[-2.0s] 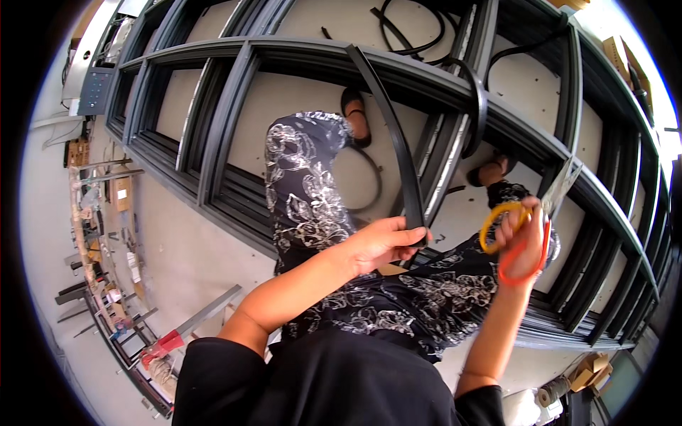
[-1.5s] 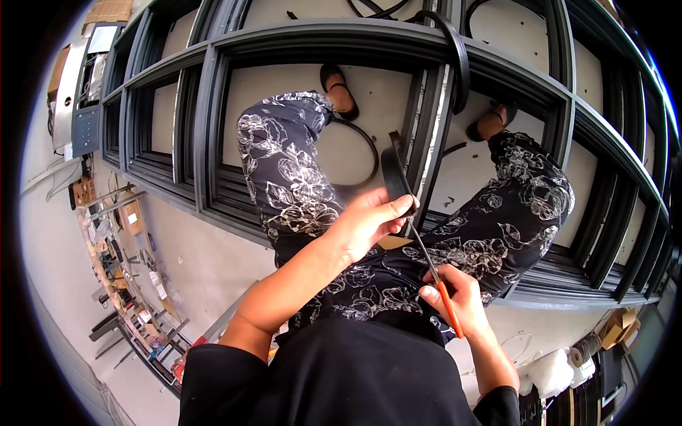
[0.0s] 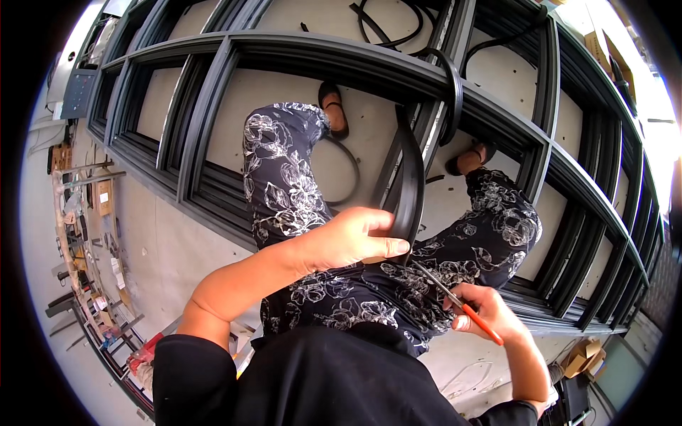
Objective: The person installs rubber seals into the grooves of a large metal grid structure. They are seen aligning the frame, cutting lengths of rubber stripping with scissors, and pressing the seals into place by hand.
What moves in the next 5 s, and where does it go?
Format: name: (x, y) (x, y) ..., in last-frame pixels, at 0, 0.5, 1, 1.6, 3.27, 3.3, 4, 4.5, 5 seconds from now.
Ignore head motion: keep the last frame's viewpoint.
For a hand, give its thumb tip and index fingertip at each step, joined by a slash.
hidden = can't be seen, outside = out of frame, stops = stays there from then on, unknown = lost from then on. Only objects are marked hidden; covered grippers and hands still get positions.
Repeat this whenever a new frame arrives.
orange and yellow handled scissors: (456, 300) (466, 292) (462, 296) (485, 232) (479, 331) (480, 331) (487, 331) stops
black rubber seal strip: (411, 181) (423, 182) (424, 190) (441, 193) (528, 295) (527, 294) (526, 225) (498, 239) (501, 235)
left hand: (406, 249)/(406, 249) (406, 252)/(373, 247) (403, 254)/(399, 261) (407, 291)/(395, 274) (565, 233)/(562, 249) (564, 236)/(561, 253) (572, 160)/(558, 161) (520, 199)/(516, 179) (521, 195)/(518, 177)
right hand: (445, 330)/(448, 306) (451, 320)/(464, 295) (452, 327)/(466, 300) (485, 230)/(470, 235) (487, 326)/(487, 333) (486, 327)/(486, 333) (507, 252)/(497, 258) (491, 248)/(491, 252) (546, 196)/(552, 198)

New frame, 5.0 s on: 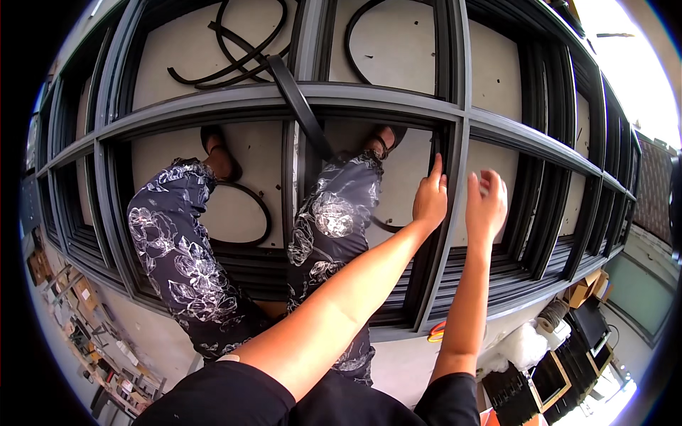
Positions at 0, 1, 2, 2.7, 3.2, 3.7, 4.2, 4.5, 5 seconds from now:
left hand: (445, 177)/(437, 155) (451, 159)/(447, 150) (429, 239)/(429, 234) (428, 253)/(428, 254) (426, 252)/(422, 256) (428, 251)/(427, 248) (413, 277)/(421, 271) (407, 280)/(416, 267) (402, 287)/(402, 285)
right hand: (473, 177)/(483, 174) (449, 149)/(472, 144) (446, 152)/(466, 152) (442, 178)/(462, 177) (438, 193)/(458, 189) (434, 215)/(453, 211) (432, 231)/(452, 227) (430, 241)/(452, 233) (429, 257)/(448, 251)

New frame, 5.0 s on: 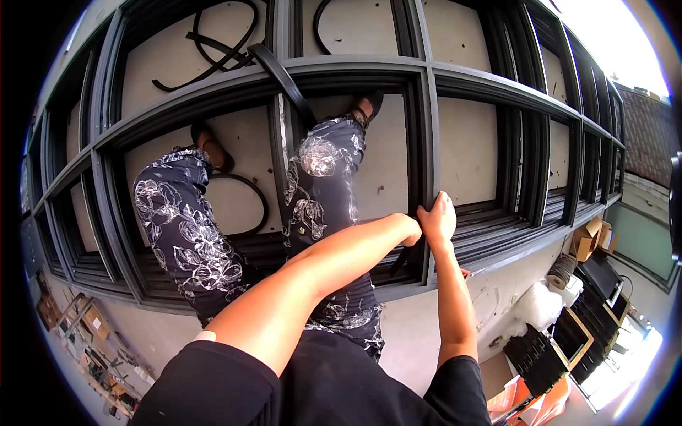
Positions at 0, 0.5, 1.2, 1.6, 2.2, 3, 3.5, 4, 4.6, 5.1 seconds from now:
black rubber seal strip: (418, 186) (417, 181) (406, 191) (406, 204) (400, 201) (403, 207) (403, 201) (406, 198) (400, 187) (400, 187)
left hand: (399, 239)/(399, 239) (409, 245)/(410, 245) (354, 212)/(366, 208) (347, 213)/(357, 209) (345, 212)/(356, 207) (346, 210)/(356, 207) (346, 209)/(356, 206) (350, 211)/(360, 206) (276, 99)/(272, 97) (284, 102)/(278, 107)
right hand: (419, 206)/(436, 196) (417, 205)/(439, 188) (412, 168)/(438, 141) (409, 228)/(444, 206) (417, 239)/(443, 212) (417, 240)/(443, 216) (419, 226)/(437, 220) (419, 213)/(437, 216) (423, 230)/(439, 221) (408, 226)/(419, 210)

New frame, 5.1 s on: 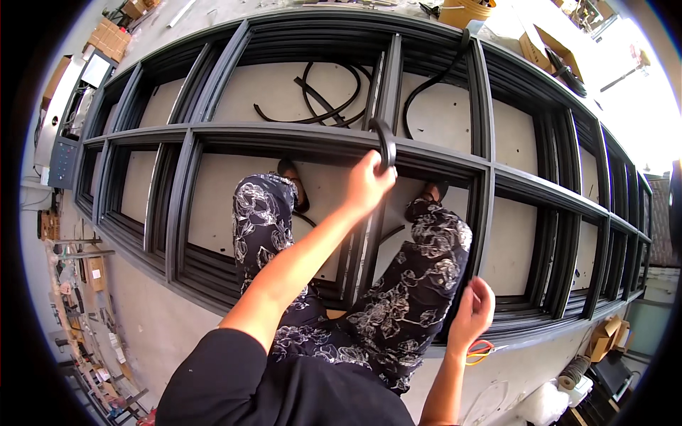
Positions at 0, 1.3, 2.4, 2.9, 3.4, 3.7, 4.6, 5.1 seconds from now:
orange and yellow handled scissors: (482, 350) (478, 346) (486, 319) (439, 320) (442, 321) (441, 320) (425, 290) (416, 295)
black rubber seal strip: (386, 147) (403, 205) (361, 270) (346, 276) (351, 280) (353, 277) (360, 240) (358, 240)
left hand: (390, 171)/(385, 173) (412, 209)/(402, 221) (387, 287)/(389, 278) (367, 293)/(370, 283) (368, 298)/(374, 289) (368, 294)/(373, 288) (380, 242)/(383, 234) (371, 240)/(379, 248)
right hand: (464, 288)/(474, 278) (488, 329)/(498, 328) (476, 327)/(479, 312) (435, 353)/(442, 313) (438, 355)/(442, 317) (434, 350)/(440, 318) (403, 316)/(424, 285) (393, 316)/(413, 291)

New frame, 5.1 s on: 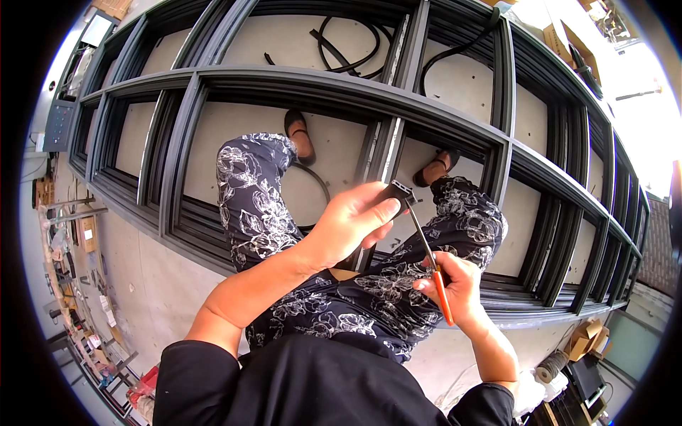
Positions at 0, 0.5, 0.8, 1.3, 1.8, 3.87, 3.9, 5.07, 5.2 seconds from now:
orange and yellow handled scissors: (435, 268) (479, 242) (449, 216) (463, 217) (389, 211) (408, 297) (407, 297) (402, 296) (407, 297)
black rubber seal strip: (384, 200) (394, 207) (397, 226) (381, 185) (369, 125) (349, 139) (349, 139) (353, 145) (355, 148)
left hand: (396, 202)/(402, 212) (404, 209)/(407, 223) (408, 233)/(404, 245) (398, 173)/(402, 194) (351, 17)/(385, 32) (385, 199)/(386, 204) (384, 198)/(385, 204) (385, 211)/(386, 214) (384, 216)/(384, 217)
right hand: (407, 289)/(429, 263) (455, 241)/(464, 234) (421, 233)/(431, 207) (444, 209)/(458, 199) (371, 215)/(394, 201) (390, 316)/(395, 301) (389, 315)/(395, 300) (381, 308)/(391, 303) (388, 313)/(399, 304)

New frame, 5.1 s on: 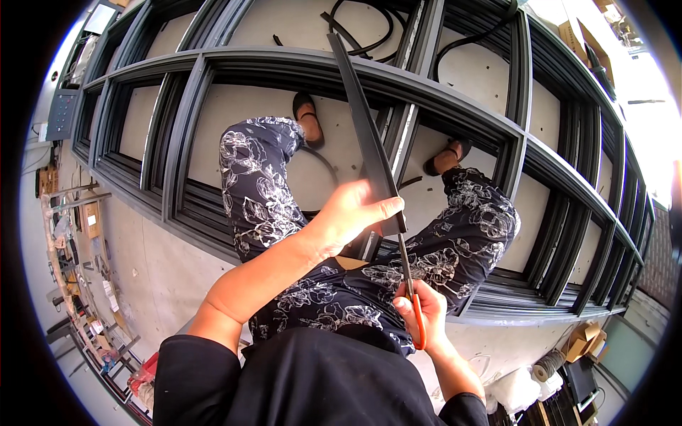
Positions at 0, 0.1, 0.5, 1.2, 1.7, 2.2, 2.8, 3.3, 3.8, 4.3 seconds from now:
orange and yellow handled scissors: (410, 290) (416, 291) (445, 284) (446, 278) (442, 287) (496, 269) (457, 318) (456, 320) hidden hidden
black rubber seal strip: (367, 130) (369, 133) (386, 142) (400, 146) (416, 154) (391, 147) (397, 137) (360, 106) (250, 115) (202, 140)
left hand: (399, 202)/(399, 204) (398, 207)/(397, 208) (394, 222)/(383, 217) (395, 232)/(383, 229) (396, 239)/(388, 238) (394, 213)/(393, 217) (390, 204)/(383, 207) (357, 178)/(353, 177) (227, 222)/(216, 217) (180, 118)/(175, 117)
right hand: (389, 302)/(399, 297) (396, 307)/(407, 298) (431, 315)/(438, 286) (434, 308)/(441, 283) (429, 315)/(442, 291) (494, 277)/(486, 274) (448, 316)/(465, 315) (476, 240)/(484, 227) (268, 48)/(258, 66) (209, 94)/(201, 110)

